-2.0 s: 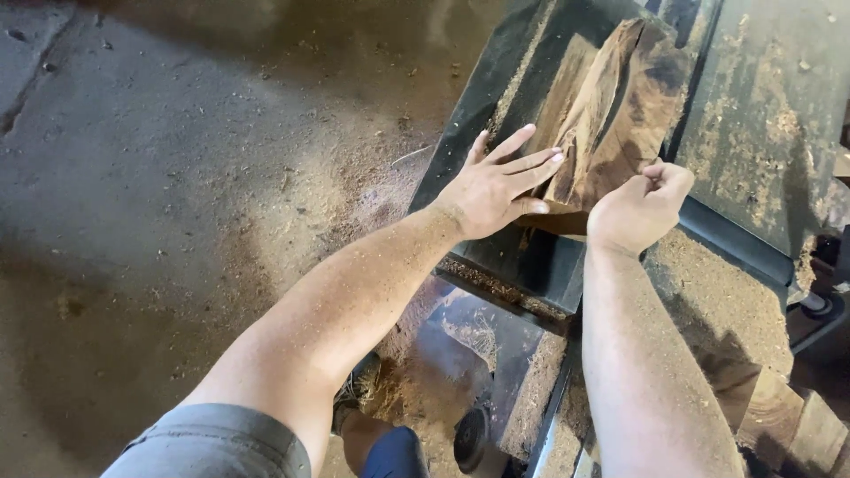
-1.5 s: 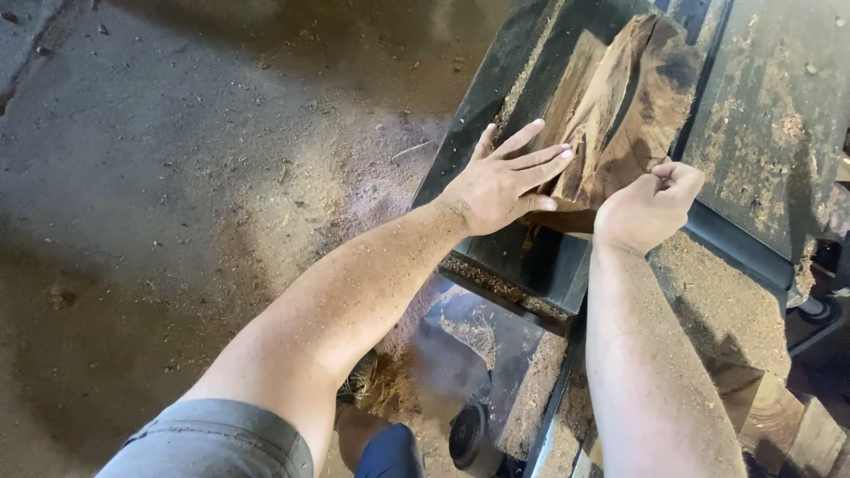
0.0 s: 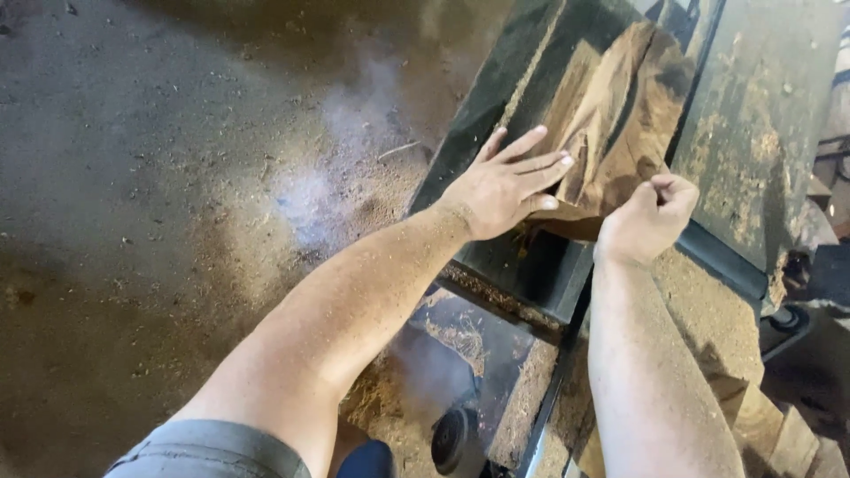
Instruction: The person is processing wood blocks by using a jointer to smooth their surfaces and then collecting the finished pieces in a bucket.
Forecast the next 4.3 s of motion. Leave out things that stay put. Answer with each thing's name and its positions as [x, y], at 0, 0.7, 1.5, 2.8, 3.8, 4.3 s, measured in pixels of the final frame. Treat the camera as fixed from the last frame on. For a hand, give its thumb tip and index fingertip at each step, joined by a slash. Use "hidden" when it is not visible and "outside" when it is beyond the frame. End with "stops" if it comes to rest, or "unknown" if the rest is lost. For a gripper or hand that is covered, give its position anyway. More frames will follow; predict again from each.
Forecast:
narrow wood offcut: [598, 117] [597, 103] [606, 86] [373, 425] outside outside
large reddish-brown wood block: [643, 130] [648, 120] [647, 125] [578, 236] [578, 236] hidden
left hand: [559, 203]/[574, 159] [557, 191]/[576, 147] [567, 162]/[576, 120] outside/[309, 443] outside outside
right hand: [651, 189]/[657, 184] [651, 188]/[660, 174] [660, 172]/[663, 174] outside outside outside

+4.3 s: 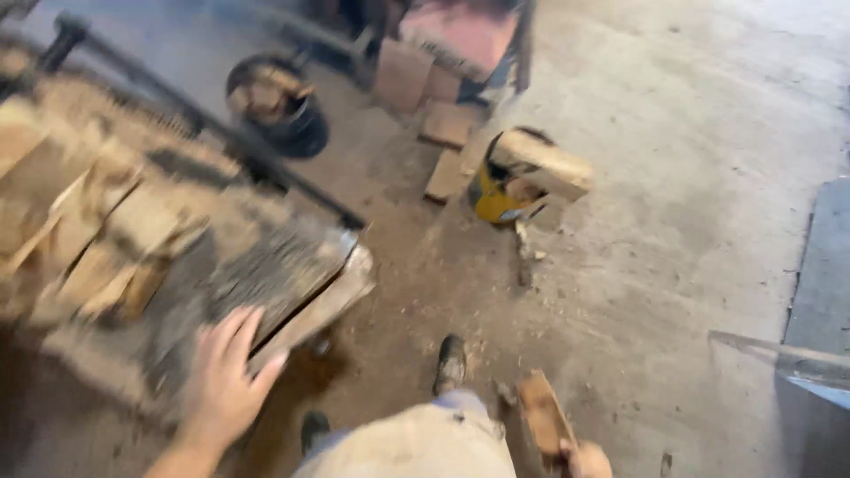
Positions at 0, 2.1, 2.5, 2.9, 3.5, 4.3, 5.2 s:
narrow wood offcut: [545, 418] [569, 80] [575, 42] [558, 80] [520, 106] [511, 117] [524, 106]
right hand: [567, 429]/[568, 434] [591, 76]/[580, 81] [596, 46]/[586, 53] [570, 69]/[565, 79] [527, 95]/[528, 104] [517, 106]/[525, 114] [547, 68]/[556, 65]

